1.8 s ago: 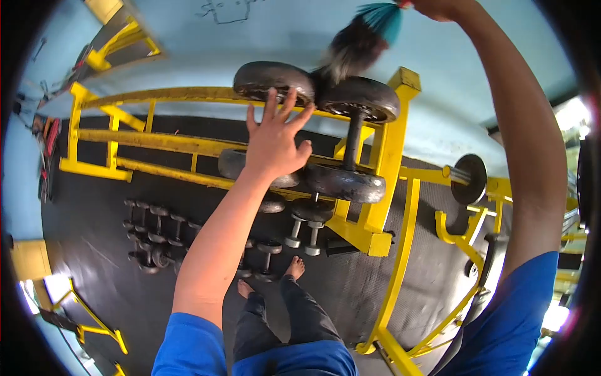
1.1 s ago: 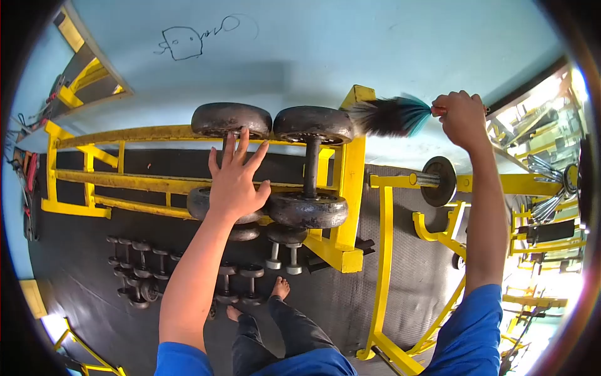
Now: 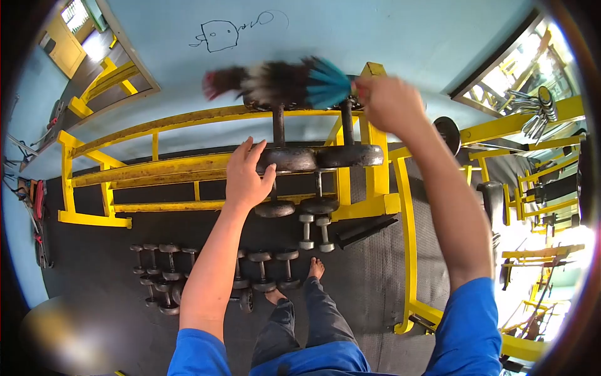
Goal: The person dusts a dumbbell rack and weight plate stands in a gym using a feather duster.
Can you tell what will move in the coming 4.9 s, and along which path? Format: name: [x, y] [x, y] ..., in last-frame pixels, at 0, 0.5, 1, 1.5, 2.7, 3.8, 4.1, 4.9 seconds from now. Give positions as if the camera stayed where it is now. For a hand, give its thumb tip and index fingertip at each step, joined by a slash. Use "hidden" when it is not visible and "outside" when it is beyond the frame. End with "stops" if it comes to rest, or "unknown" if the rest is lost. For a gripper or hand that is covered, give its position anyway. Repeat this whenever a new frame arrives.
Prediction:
feather duster with teal collar: [285, 84] [325, 186] [322, 189] [287, 243] [441, 173] [407, 193] [386, 176] [394, 175]
left hand: [271, 166]/[263, 142] [268, 186]/[258, 159] [284, 181]/[277, 155] [288, 169]/[280, 154] [373, 161]/[369, 139] [410, 194]/[411, 169] [409, 199]/[404, 171] [411, 193]/[407, 165]
right hand: [371, 100]/[363, 93] [332, 256]/[341, 244] [333, 254]/[342, 243] [312, 284]/[320, 280] [479, 199]/[482, 192] [426, 234]/[428, 229] [390, 223]/[388, 224] [395, 223]/[393, 225]

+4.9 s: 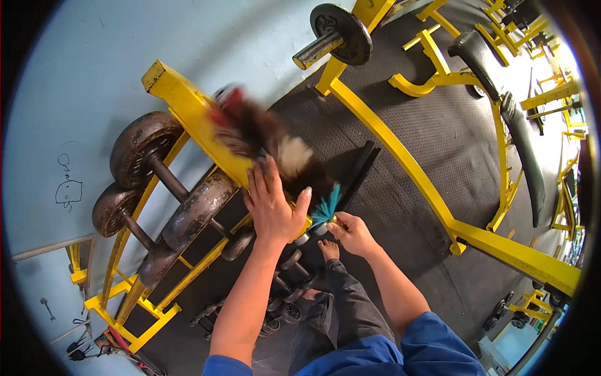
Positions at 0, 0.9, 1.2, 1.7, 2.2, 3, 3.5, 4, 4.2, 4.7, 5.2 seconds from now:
feather duster with teal collar: [289, 158] [230, 101] [296, 184] [316, 192] [305, 226] [322, 241] [311, 240] [316, 231] [333, 241] [311, 238] [323, 214]
left hand: [307, 191]/[269, 158] [301, 184]/[257, 160] [305, 184]/[264, 157] [304, 216]/[285, 190] [263, 245]/[261, 221] [253, 307]/[245, 280] [293, 291]/[280, 267] [305, 280]/[284, 258] [308, 273]/[285, 254] [289, 263]/[265, 242] [296, 259]/[274, 239]
right hand: [327, 226]/[331, 223] [270, 145]/[283, 147] [335, 235]/[342, 239] [341, 254]/[344, 253] [365, 282]/[373, 274] [430, 311]/[443, 290] [332, 280]/[340, 278] [343, 275]/[350, 273] [361, 279]/[370, 277] [300, 293]/[301, 296] [321, 268]/[323, 272]

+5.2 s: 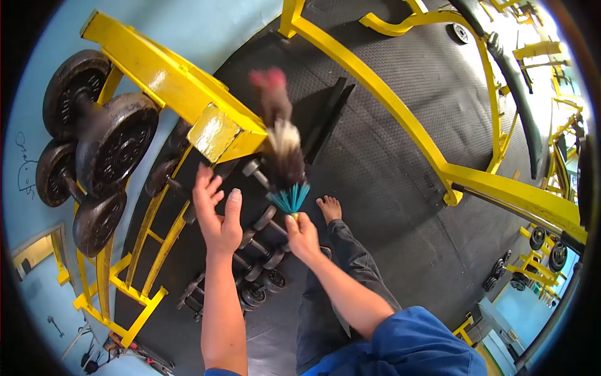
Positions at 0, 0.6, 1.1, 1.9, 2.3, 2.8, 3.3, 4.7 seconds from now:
feather duster with teal collar: [284, 146] [275, 129] [300, 118] [234, 65] [316, 201] [247, 210] [234, 209] [218, 225]
left hand: [234, 193]/[205, 167] [242, 112]/[226, 91] [255, 101]/[236, 79] [249, 98]/[229, 76] [227, 102]/[199, 77] [234, 231]/[217, 213] [236, 261]/[226, 249] [219, 253]/[224, 245]
right hand: [287, 217]/[292, 222] [330, 175]/[337, 173] [350, 126]/[354, 125] [274, 86]/[280, 86] [326, 226]/[333, 235] [295, 242]/[301, 241] [253, 257]/[255, 264] [243, 245]/[248, 257]

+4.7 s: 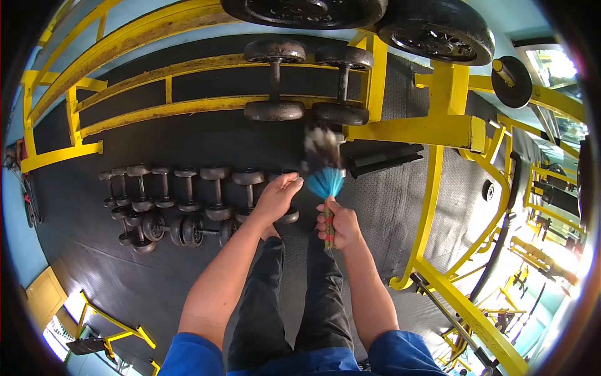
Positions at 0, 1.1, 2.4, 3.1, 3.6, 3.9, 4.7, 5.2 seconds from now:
feather duster with teal collar: [324, 155] [333, 153] [282, 151] [309, 139] [253, 150] [260, 144] [325, 71] [333, 71]
left hand: [300, 180]/[296, 176] [295, 193]/[288, 187] [266, 196]/[265, 197] [243, 203]/[245, 202] [247, 184]/[251, 184] [236, 182]/[239, 182] [246, 170]/[243, 161] [280, 152]/[274, 145]
right hand: [332, 195]/[322, 209] [332, 187]/[334, 192] [282, 193]/[276, 198] [306, 183]/[303, 193] [268, 200]/[272, 206] [265, 186]/[271, 191] [359, 124]/[365, 113] [379, 110]/[379, 105]

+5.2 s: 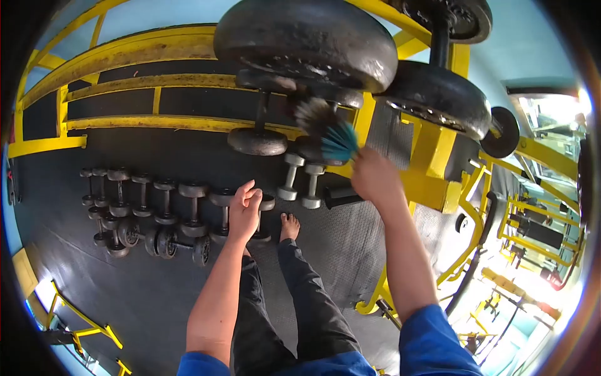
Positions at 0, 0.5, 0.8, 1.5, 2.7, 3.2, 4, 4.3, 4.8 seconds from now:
feather duster with teal collar: [320, 120] [312, 129] [219, 145] [187, 169] [164, 141] [166, 142] [201, 100] [195, 100] [134, 106]
left hand: [259, 192]/[254, 183] [260, 184]/[253, 174] [230, 188]/[233, 184] [131, 236]/[135, 228] [151, 204]/[155, 200] [168, 177]/[171, 169] [157, 160]/[163, 153] [139, 171]/[145, 163] [110, 183]/[117, 177]
right hand: [359, 167]/[361, 160] [330, 196]/[338, 181] [244, 210]/[250, 200] [200, 217]/[210, 214] [199, 167]/[203, 157] [199, 173]/[204, 161] [217, 139]/[229, 131] [200, 140]/[212, 135] [138, 144]/[148, 142]

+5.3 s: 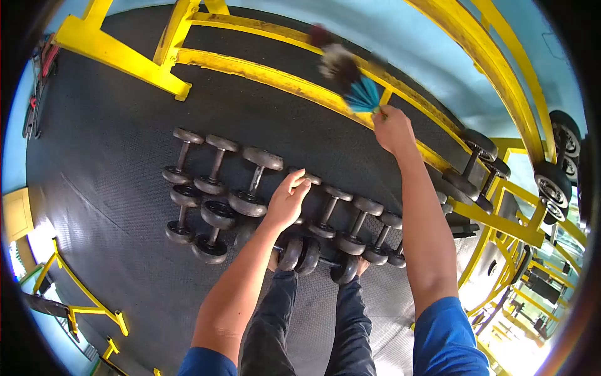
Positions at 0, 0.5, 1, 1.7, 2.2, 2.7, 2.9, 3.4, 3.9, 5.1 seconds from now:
feather duster with teal collar: [343, 70] [275, 44] [257, 31] [200, 68] [399, 176] [386, 156] [347, 135] [250, 101] [178, 80] [117, 91]
left hand: [308, 181]/[302, 171] [283, 141]/[284, 133] [234, 168]/[239, 159] [197, 184]/[204, 173] [321, 200]/[317, 191] [357, 212]/[349, 203] [346, 199]/[340, 189] [238, 199]/[241, 191] [207, 213]/[212, 203] [181, 206]/[188, 198]
right hand: [383, 116]/[385, 116] [316, 85]/[317, 85] [271, 66]/[281, 58] [225, 112]/[233, 105] [388, 234]/[394, 227] [409, 207]/[410, 199] [383, 183]/[384, 176] [302, 139]/[306, 131] [213, 105]/[222, 99] [134, 139]/[142, 136]

